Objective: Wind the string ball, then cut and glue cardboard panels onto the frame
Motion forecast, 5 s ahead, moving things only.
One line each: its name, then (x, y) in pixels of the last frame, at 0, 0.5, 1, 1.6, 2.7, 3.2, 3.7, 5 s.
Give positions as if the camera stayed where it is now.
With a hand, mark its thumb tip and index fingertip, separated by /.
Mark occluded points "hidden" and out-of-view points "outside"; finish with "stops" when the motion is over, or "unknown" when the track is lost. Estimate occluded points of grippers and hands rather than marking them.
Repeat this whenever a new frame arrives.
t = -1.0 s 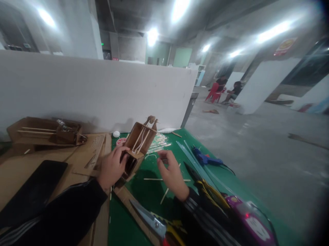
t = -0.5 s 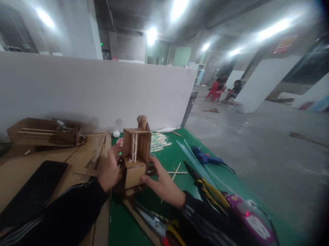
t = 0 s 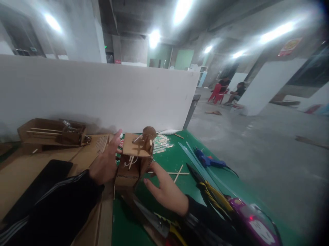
cardboard elevator model with pulley: (135, 163) (130, 165) (128, 165) (126, 166) (127, 166) (129, 163) (147, 166) (126, 165)
white string: hidden hidden (151, 159) (157, 175) (158, 165) (159, 164) hidden (167, 149)
left hand: (123, 156)/(121, 135) (123, 162)/(122, 140) (113, 163)/(120, 140) (116, 156)/(117, 141) (118, 163)/(120, 138) (121, 175)/(117, 150) (128, 153)/(126, 130) (119, 147)/(120, 143)
right hand: (146, 180)/(141, 166) (146, 148)/(144, 143) (158, 145)/(158, 152) (160, 160)/(161, 169) (157, 162)/(157, 168) (158, 161)/(156, 166) (156, 174)/(152, 175) (174, 154)/(173, 169)

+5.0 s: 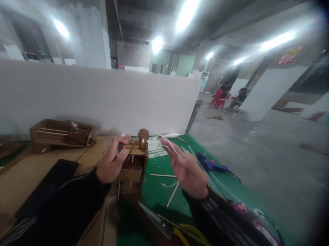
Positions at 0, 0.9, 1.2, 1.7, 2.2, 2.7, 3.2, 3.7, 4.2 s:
cardboard elevator model with pulley: (133, 166) (135, 166) (134, 169) (130, 179) (128, 178) (131, 172) (133, 168) (138, 167) (137, 167)
white string: (174, 152) (152, 163) (140, 169) (131, 182) (132, 180) (142, 168) (152, 163) (158, 157) (164, 158)
left hand: (126, 148)/(128, 145) (126, 149)/(128, 145) (121, 148)/(129, 148) (125, 158)/(129, 165) (125, 148)/(132, 153) (122, 145)/(131, 142) (129, 156)/(130, 137) (128, 178)/(133, 153) (129, 177)/(135, 152)
right hand: (180, 156)/(179, 170) (153, 161)/(155, 170) (142, 181)/(146, 191) (131, 204)/(137, 214) (133, 196)/(140, 208) (141, 175)/(146, 187) (146, 164)/(147, 159) (150, 161)/(156, 141) (155, 162)/(158, 147)

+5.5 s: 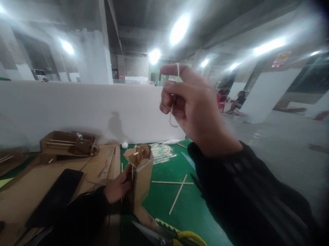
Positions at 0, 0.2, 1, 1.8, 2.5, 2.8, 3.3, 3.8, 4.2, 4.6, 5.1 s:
cardboard elevator model with pulley: (140, 176) (140, 177) (139, 176) (146, 179) (143, 173) (140, 170) (137, 160) stops
white string: (175, 92) (192, 98) (152, 181) (150, 166) (150, 166) (150, 166) (149, 162) (143, 171) stops
left hand: (134, 184)/(140, 164) (133, 184)/(139, 164) (133, 183)/(140, 164) (132, 178)/(137, 162) (133, 181)/(138, 170) (132, 174)/(138, 168) (140, 172)/(136, 159) (138, 170)/(135, 159) (138, 171)/(134, 159) (137, 171)/(133, 164) (136, 171)/(134, 164)
right hand: (165, 85)/(166, 71) (181, 96)/(179, 80) (165, 178)/(164, 180) (151, 194)/(150, 193) (150, 198)/(149, 181) (147, 204)/(150, 176) (154, 188)/(151, 180) (151, 207)/(150, 212) (154, 205)/(154, 209) stops

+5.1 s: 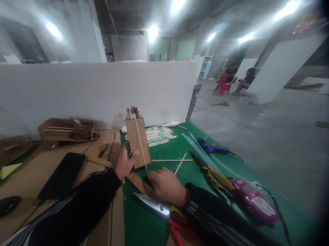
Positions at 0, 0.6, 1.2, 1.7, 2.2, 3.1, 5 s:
cardboard elevator model with pulley: (137, 141) (138, 141) (139, 142) (141, 146) (174, 155) (183, 145) (152, 143)
white string: (141, 146) (140, 145) (139, 147) (155, 175) stops
left hand: (137, 151)/(134, 145) (137, 152)/(134, 144) (138, 154)/(134, 145) (136, 154)/(132, 144) (98, 165)/(98, 157) (59, 137)/(54, 128) unknown
right hand: (153, 179)/(153, 183) (152, 178)/(153, 183) (152, 175)/(153, 177) (151, 175)/(151, 173) (163, 195)/(163, 184) (181, 157)/(172, 150) (147, 163)/(141, 158)

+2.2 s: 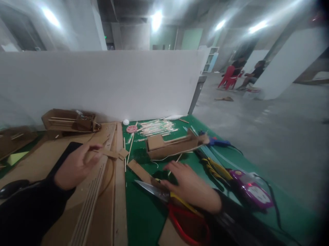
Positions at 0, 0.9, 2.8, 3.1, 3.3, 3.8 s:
cardboard elevator model with pulley: (175, 146) (185, 136) (153, 134) stops
cardboard elevator model with metal bits: (70, 122) (71, 122) hidden hidden (95, 120) hidden
left hand: (101, 153)/(101, 146) (62, 127)/(58, 119) unknown
right hand: (163, 182)/(164, 172) (182, 148)/(174, 141) (149, 153)/(143, 148) (148, 153)/(142, 149) (149, 153)/(144, 149) (150, 153)/(143, 146)

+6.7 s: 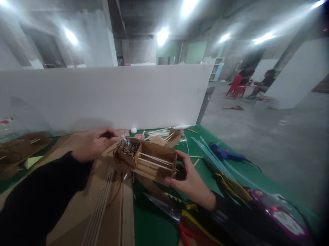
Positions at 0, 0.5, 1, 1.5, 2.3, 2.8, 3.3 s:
left hand: (120, 139)/(118, 138) (103, 126)/(101, 126) (104, 137)/(104, 135) (105, 133)/(105, 131) (108, 136)/(108, 134) (111, 135)/(111, 134) unknown

